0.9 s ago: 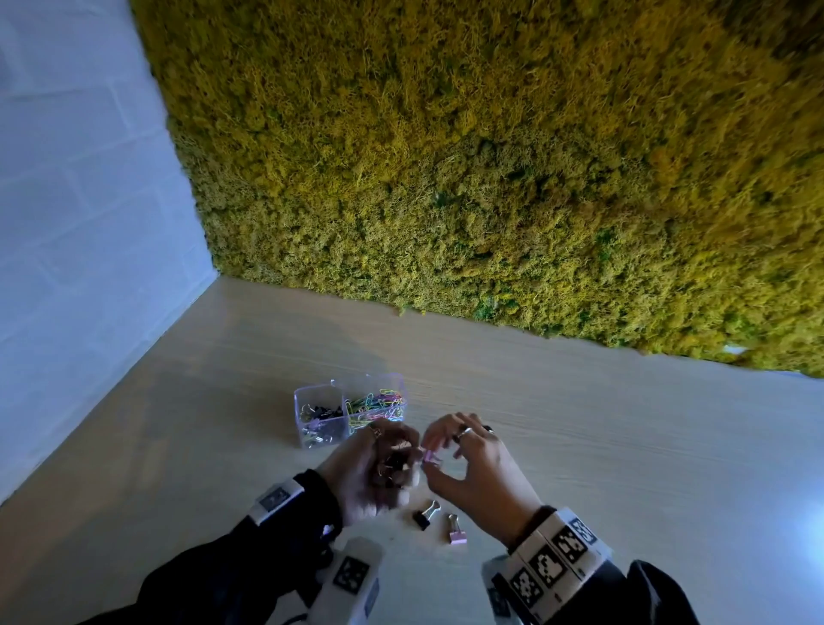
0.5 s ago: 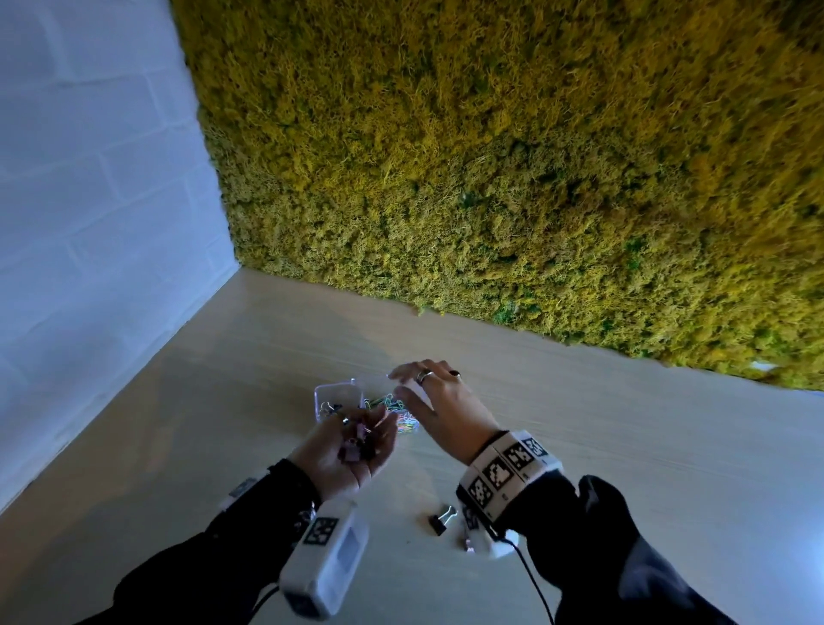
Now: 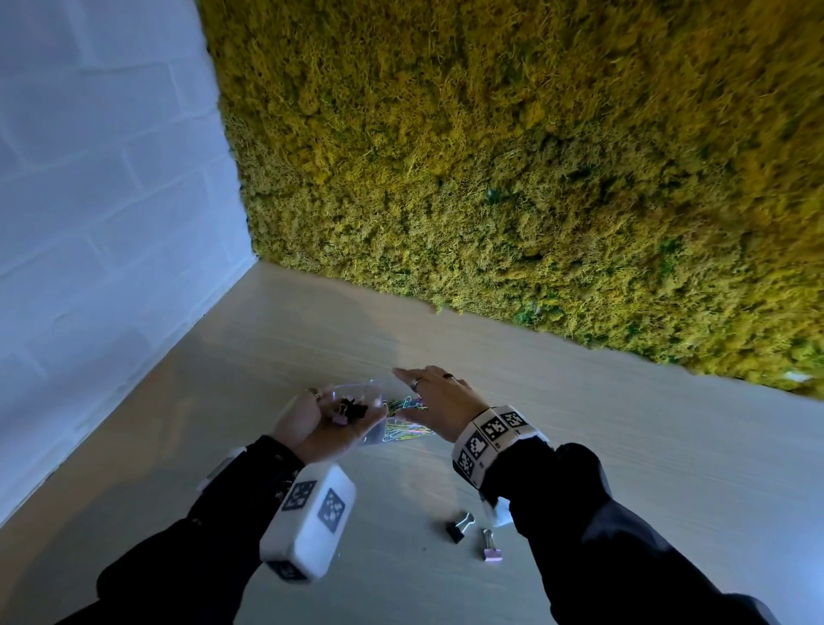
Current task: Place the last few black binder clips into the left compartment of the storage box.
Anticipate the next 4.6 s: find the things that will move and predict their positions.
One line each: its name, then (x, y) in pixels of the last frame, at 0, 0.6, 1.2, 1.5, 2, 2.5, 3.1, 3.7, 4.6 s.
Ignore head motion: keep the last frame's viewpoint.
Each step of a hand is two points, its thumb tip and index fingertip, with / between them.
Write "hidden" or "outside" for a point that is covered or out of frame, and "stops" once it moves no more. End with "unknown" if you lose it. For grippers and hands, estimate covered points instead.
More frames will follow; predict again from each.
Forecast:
clear plastic storage box: (382, 415) (382, 415) (382, 415) (382, 415) (382, 415) (382, 415) (382, 415) (388, 415) (455, 430)
bunch of binder clips: (348, 411) (365, 412) (365, 412) (365, 412) (365, 412) (365, 412) hidden hidden hidden
black binder clip: (457, 528) (457, 528) (457, 528) (457, 528) (440, 512) (421, 494) (350, 439) hidden hidden
pink binder clip: (492, 552) (492, 552) (492, 552) (492, 552) (495, 554) (472, 498) hidden hidden hidden
left hand: (346, 391)/(368, 395) (332, 387)/(345, 365) (331, 430)/(356, 373) (393, 424)/(389, 376) (453, 528)/(458, 503) (435, 465)/(455, 473) (373, 411)/(388, 401) (329, 359)/(358, 372) (421, 461)/(403, 385)
right hand: (394, 411)/(394, 366) (392, 411)/(393, 363) (377, 414)/(360, 393) (472, 434)/(468, 421) (490, 565)/(491, 558) (473, 506)/(469, 500) (412, 429)/(406, 361) (412, 420)/(403, 366) (501, 452)/(507, 420)

